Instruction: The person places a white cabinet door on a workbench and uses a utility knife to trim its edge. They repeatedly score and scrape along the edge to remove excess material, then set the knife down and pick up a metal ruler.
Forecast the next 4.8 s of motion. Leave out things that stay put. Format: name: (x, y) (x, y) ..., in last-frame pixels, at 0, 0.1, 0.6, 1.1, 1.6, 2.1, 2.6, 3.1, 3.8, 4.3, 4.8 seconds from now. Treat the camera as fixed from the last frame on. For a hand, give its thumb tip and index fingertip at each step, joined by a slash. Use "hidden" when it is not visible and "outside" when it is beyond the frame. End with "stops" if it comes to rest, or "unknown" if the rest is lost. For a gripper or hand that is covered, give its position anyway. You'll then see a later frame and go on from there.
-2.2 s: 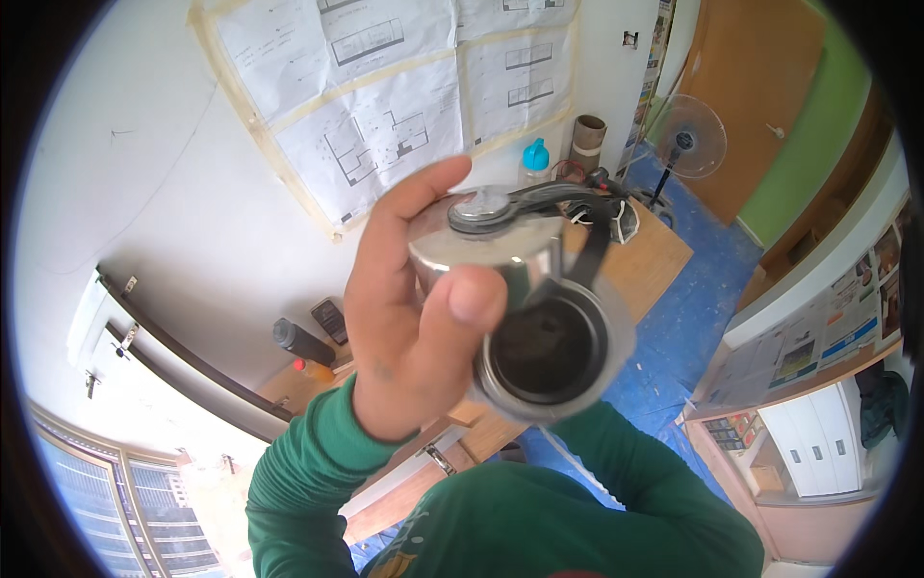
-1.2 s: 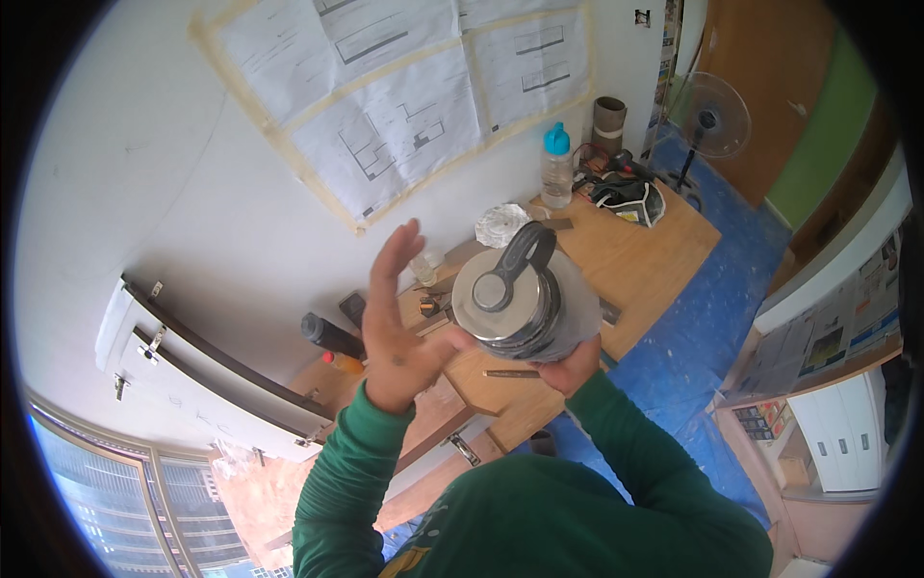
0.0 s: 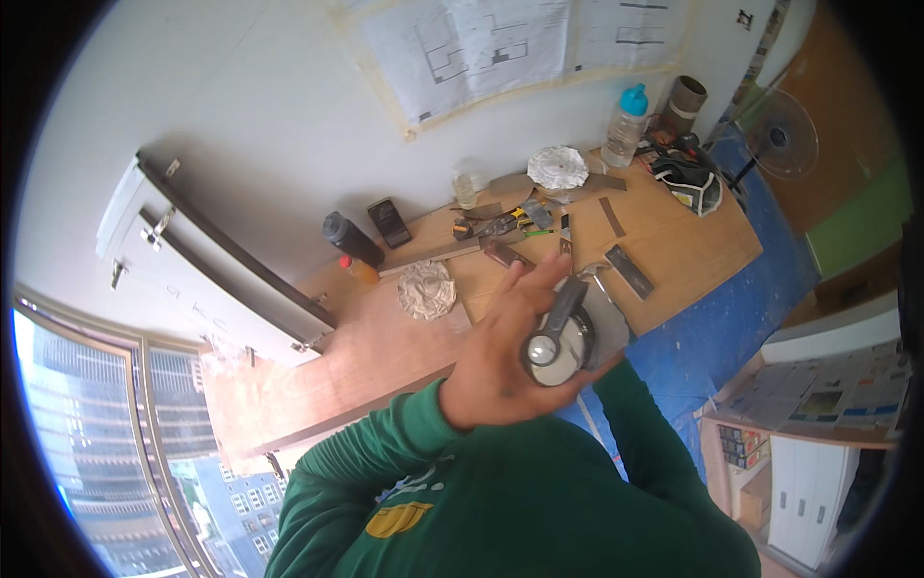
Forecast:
large gray water bottle with tethered steel cap: (580, 332) (590, 334) (566, 282) (420, 206) stops
white cabinet door with hinges and brown edging: (368, 412) (368, 412) (368, 412) (368, 412) (368, 412) (368, 412) (368, 412) (412, 376) (424, 388) (416, 392) (399, 397)
left hand: (574, 374)/(562, 294) (579, 382)/(573, 299) (544, 294)/(505, 241) (431, 183)/(400, 170) (437, 183)/(409, 177) (442, 177)/(411, 169) (434, 183)/(401, 166) (497, 360)/(494, 343) (501, 366)/(492, 355) (518, 400)/(512, 379) (521, 396)/(511, 381)
right hand: (599, 298)/(564, 285) (598, 298)/(561, 287) (608, 282)/(560, 286) (605, 387)/(604, 390) (620, 424)/(618, 425) (616, 434)/(618, 435) (608, 413)/(611, 411) (582, 369)/(584, 369) (586, 389)/(587, 391) (605, 392)/(606, 396) (598, 382)/(599, 383)

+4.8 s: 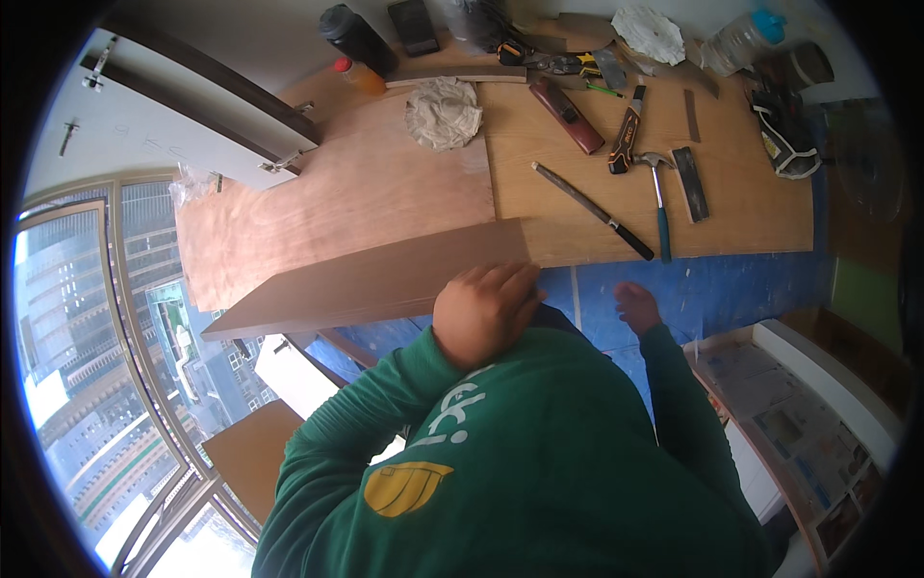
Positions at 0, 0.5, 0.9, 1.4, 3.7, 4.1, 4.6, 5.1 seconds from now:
white cabinet door with hinges and brown edging: (368, 283) (331, 255) (321, 255) (359, 254) (395, 265) (400, 259) stops
left hand: (538, 297)/(532, 273) (526, 192)/(514, 182) (493, 193)/(468, 191) (221, 308)/(210, 312) (253, 217)/(266, 230) (348, 244)/(345, 240) (414, 197)/(387, 178) (409, 199)/(382, 181)
right hand: (613, 290)/(611, 289) (532, 230)/(536, 193) (486, 234)/(483, 227) (503, 244)/(503, 243) (485, 171)/(493, 196) (598, 245)/(605, 251) (548, 214)/(548, 207) (493, 201)/(498, 178)

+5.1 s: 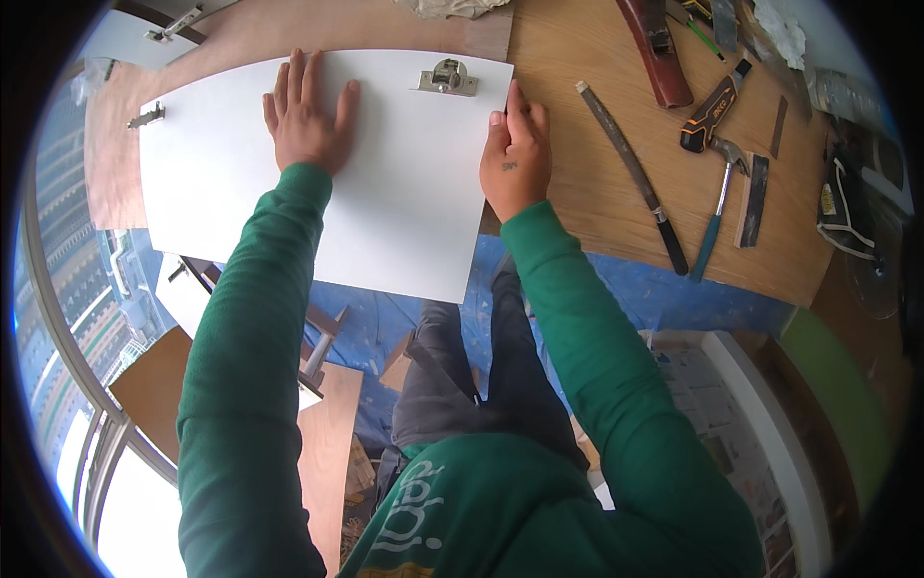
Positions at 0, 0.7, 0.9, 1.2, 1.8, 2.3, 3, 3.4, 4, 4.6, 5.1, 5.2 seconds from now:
long metal file with black handle: (640, 173) (640, 173) (640, 173) (640, 173) (640, 173) (640, 173) (640, 173) (634, 168) (625, 145) (554, 113) (555, 115) (562, 138)
right hand: (494, 116)/(513, 82) (466, 189)/(505, 135) (461, 219)/(499, 161) (452, 259)/(485, 201) (468, 352)/(474, 301) (515, 270)/(521, 276) (463, 308)/(472, 311) (638, 195)/(651, 179) (629, 179)/(640, 145) (577, 153)/(563, 105) (558, 135)/(562, 103) (542, 146)/(549, 136)

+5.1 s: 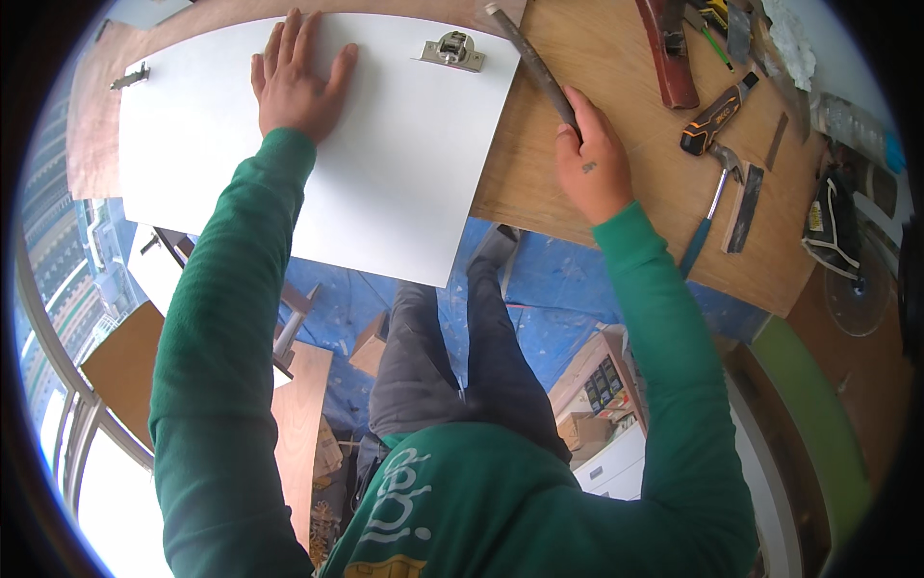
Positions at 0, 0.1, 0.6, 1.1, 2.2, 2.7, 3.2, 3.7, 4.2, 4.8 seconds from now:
white cabinet door with hinges and brown edging: (318, 144) (318, 144) (318, 144) (313, 131) (290, 174) (283, 184) stops
long metal file with black handle: (562, 104) (567, 128) (495, 234) (489, 234) (432, 319) (432, 317) (488, 248) (486, 253) (488, 261) (484, 238)
right hand: (556, 125)/(565, 93) (539, 135)/(547, 126) (481, 237)/(474, 236) (491, 220)/(488, 215) (429, 307)/(415, 308) (424, 306)/(419, 296) (485, 267)/(501, 237) (490, 275)/(495, 248) (493, 281)/(497, 253) (486, 259)/(497, 232)

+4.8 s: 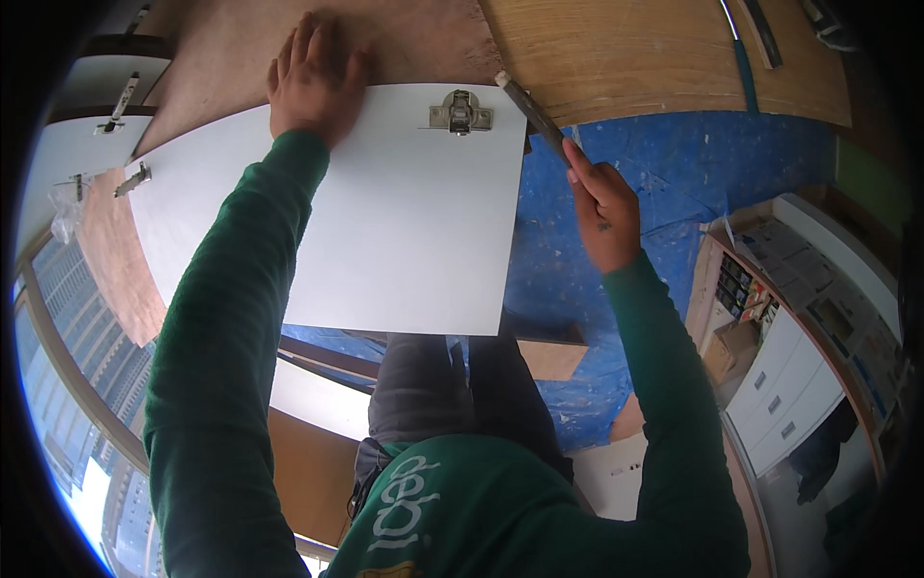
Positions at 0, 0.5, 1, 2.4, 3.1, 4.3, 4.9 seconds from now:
long metal file with black handle: (557, 143) (556, 146) (550, 143) (555, 82) (524, 77) (547, 203) (538, 144)
right hand: (570, 178)/(566, 140) (571, 179)/(562, 141) (565, 175)/(555, 139) (543, 87)/(546, 70) (509, 88)/(521, 102) (550, 219)/(548, 184) (542, 168)/(545, 129)

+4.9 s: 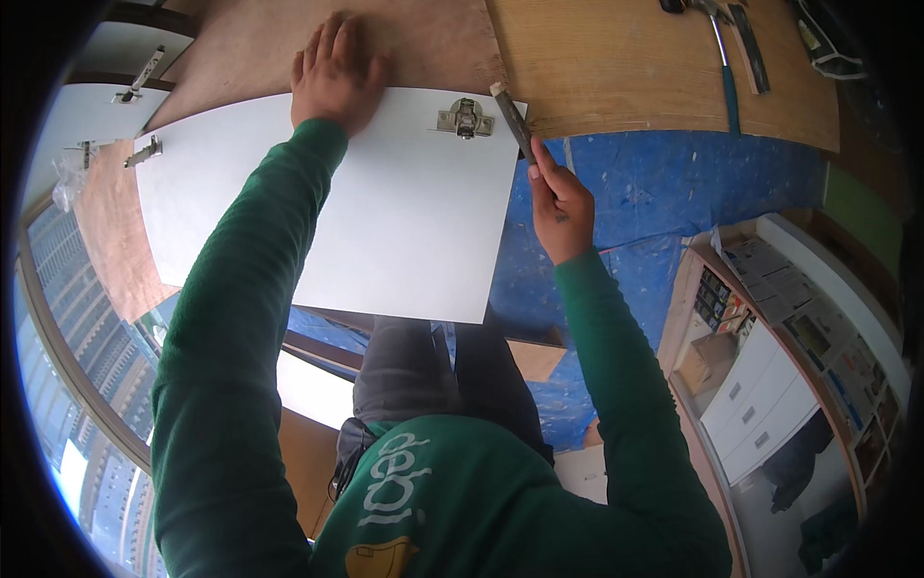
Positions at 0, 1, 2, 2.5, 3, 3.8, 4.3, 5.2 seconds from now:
long metal file with black handle: (530, 152) (533, 141) (551, 185) (554, 193) (548, 187) (547, 180) (561, 145) (544, 183)
right hand: (532, 174)/(537, 140) (533, 159)/(534, 123) (550, 200)/(551, 166) (555, 206)/(556, 175) (548, 203)/(549, 172) (547, 199)/(548, 166) (539, 125)/(541, 122) (543, 209)/(550, 170)

